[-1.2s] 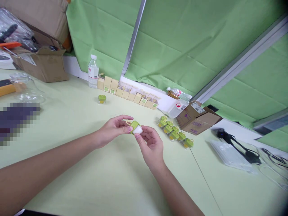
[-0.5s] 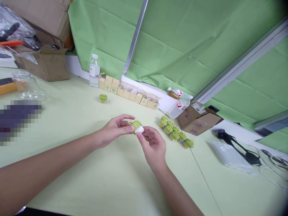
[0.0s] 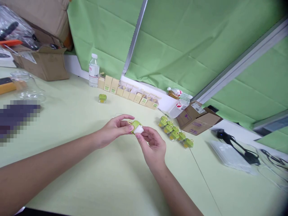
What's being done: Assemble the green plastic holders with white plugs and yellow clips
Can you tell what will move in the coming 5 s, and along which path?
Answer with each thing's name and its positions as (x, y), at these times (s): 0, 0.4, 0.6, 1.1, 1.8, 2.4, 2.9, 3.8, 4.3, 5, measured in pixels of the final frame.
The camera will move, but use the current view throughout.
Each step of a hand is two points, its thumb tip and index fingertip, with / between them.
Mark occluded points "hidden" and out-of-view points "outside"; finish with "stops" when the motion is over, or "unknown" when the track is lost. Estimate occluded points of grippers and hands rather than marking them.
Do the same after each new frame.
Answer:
green plastic holder with white plug and yellow clip: (137, 127) (137, 127) (137, 128) (136, 128) (132, 127) (119, 115) (119, 116) (118, 118) (111, 111) (101, 102)
left hand: (134, 126)/(135, 119) (135, 127)/(136, 121) (136, 128)/(138, 124) (134, 128)/(138, 125) (131, 123)/(135, 127) (121, 116)/(121, 109) (120, 119)/(122, 112) (122, 119)/(120, 120) (113, 112)/(112, 110) (102, 103)/(99, 100)
right hand: (138, 136)/(143, 128) (138, 135)/(141, 127) (138, 136)/(141, 128) (137, 134)/(144, 129) (141, 131)/(140, 128) (137, 135)/(135, 132) (137, 136)/(135, 133) (137, 136)/(134, 133) (137, 136)/(134, 133) (142, 133)/(140, 130)

